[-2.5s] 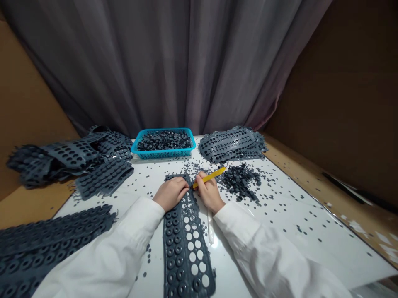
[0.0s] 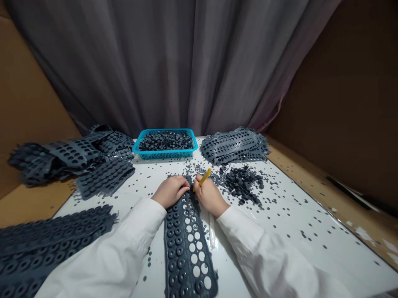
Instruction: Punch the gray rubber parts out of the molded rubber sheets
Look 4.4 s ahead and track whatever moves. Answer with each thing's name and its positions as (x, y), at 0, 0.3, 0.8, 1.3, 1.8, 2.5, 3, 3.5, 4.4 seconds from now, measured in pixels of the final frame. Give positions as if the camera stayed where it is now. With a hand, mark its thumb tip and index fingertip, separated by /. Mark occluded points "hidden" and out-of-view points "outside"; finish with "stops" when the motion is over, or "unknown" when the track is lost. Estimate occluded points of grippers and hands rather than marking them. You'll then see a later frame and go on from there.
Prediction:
yellow craft knife: (203, 179) (204, 178) (204, 179) (206, 178) (213, 182) (218, 183) (216, 185) (208, 197) (202, 237)
partly punched gray rubber sheet: (187, 238) (186, 237) (186, 237) (186, 234) (185, 234) (184, 232) (184, 231) (185, 232) (183, 225)
left hand: (188, 187)/(188, 190) (188, 187)/(188, 190) (188, 186)/(188, 189) (187, 187)/(187, 189) (187, 193)/(190, 191) (184, 195)/(187, 195) (184, 191)/(185, 184) (184, 193)/(187, 192) (176, 169)/(172, 170)
right hand: (196, 181)/(196, 187) (196, 181)/(196, 187) (196, 181)/(197, 187) (197, 181)/(198, 188) (200, 178)/(200, 189) (202, 176)/(200, 183) (200, 178)/(199, 187) (198, 179)/(193, 181) (200, 231)/(203, 223)

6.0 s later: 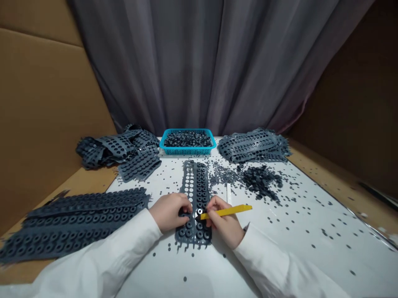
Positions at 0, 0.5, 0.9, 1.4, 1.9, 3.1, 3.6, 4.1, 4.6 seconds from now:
yellow craft knife: (225, 212) (218, 211) (219, 212) (218, 212) (220, 213) (219, 217) stops
left hand: (186, 218)/(192, 215) (188, 219)/(191, 218) (188, 216)/(187, 220) (192, 191)/(191, 194) (181, 210)/(187, 209) (187, 222)/(188, 231) (190, 207)/(188, 210) (193, 210)/(190, 221) (189, 209)/(188, 219)
right hand: (207, 208)/(208, 210) (205, 213)/(206, 213) (205, 213)/(206, 213) (205, 214)/(207, 214) (206, 214)/(206, 215) (205, 218)/(208, 222) stops

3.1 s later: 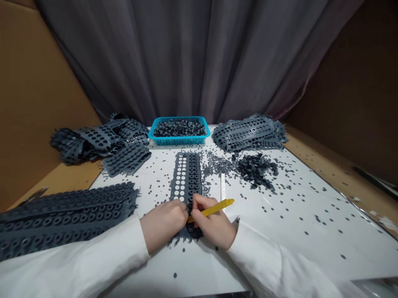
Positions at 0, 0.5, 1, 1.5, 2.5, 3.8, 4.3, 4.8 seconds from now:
yellow craft knife: (211, 210) (211, 213) (213, 212) (212, 213) (210, 217) (224, 219) (220, 225) (240, 177)
small gray rubber rings: hidden hidden (178, 213) (172, 215) hidden (176, 206) (193, 203) hidden
left hand: (177, 216)/(179, 225) (179, 202)/(178, 205) (181, 206)/(179, 217) (178, 204)/(177, 215) (179, 228)/(180, 238) (177, 203)/(177, 211) (194, 198)/(193, 209) (169, 109)/(168, 111)
right hand: (196, 212)/(198, 216) (195, 213)/(198, 218) (195, 215)/(198, 218) (195, 215)/(197, 217) (195, 218)/(198, 224) (198, 205)/(195, 206) (197, 204)/(214, 207) (234, 167)/(241, 168)

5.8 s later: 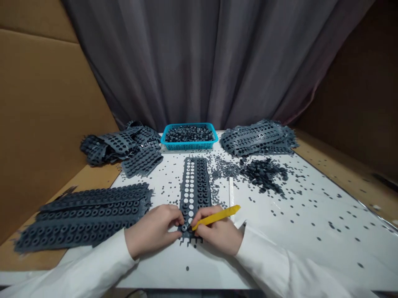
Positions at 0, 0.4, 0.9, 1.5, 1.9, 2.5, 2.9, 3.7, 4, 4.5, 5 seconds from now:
yellow craft knife: (215, 218) (211, 219) (212, 215) (212, 215) (219, 209) (223, 208) (217, 215) (214, 218) (214, 218) (214, 218) (215, 211)
small gray rubber rings: hidden hidden hidden hidden (183, 200) (182, 209) (170, 205) hidden hidden hidden (174, 203)
left hand: (176, 232)/(180, 229) (181, 231)/(183, 231) (183, 228)/(184, 230) (183, 210)/(185, 216) (183, 201)/(182, 203) (182, 208)/(184, 208) (178, 210)/(177, 211) (182, 221)/(183, 223) (183, 219)/(182, 223) (179, 185)/(178, 190) (171, 202)/(178, 199)
right hand: (199, 227)/(192, 230) (195, 225)/(191, 233) (195, 224)/(192, 231) (195, 221)/(192, 230) (199, 216)/(193, 219) (203, 213)/(202, 212) (199, 217)/(198, 223) (196, 216)/(199, 221) (197, 217)/(199, 222) (197, 216)/(199, 221) (198, 211)/(197, 215)

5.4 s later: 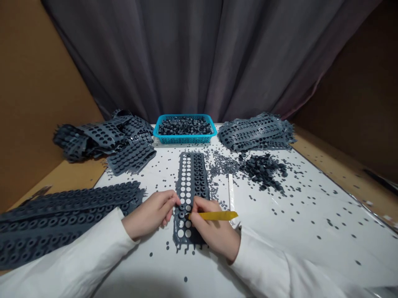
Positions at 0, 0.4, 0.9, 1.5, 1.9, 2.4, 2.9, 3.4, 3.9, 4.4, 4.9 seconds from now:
yellow craft knife: (213, 216) (213, 216) (213, 217) (217, 218) (232, 204) (233, 193) (229, 195) (230, 191) (242, 180) (247, 217) (243, 224)
small gray rubber rings: hidden hidden hidden hidden (190, 184) (198, 148) (208, 145) hidden hidden hidden hidden
left hand: (180, 197)/(179, 207) (181, 219)/(185, 216) (180, 209)/(178, 219) (182, 184)/(180, 186) (192, 176)/(190, 186) (203, 140)/(198, 153) (210, 140)/(205, 143) (180, 105)/(178, 105) (203, 163)/(200, 162) (204, 236)/(208, 229) (207, 236)/(210, 231)
right hand: (195, 213)/(198, 220) (195, 213)/(198, 220) (196, 214)/(198, 220) (198, 216)/(197, 221) (205, 198)/(205, 202) (212, 188)/(210, 190) (210, 190)/(208, 191) (211, 185)/(210, 188) (221, 176)/(221, 175) (226, 224)/(232, 224) (223, 232)/(230, 232)

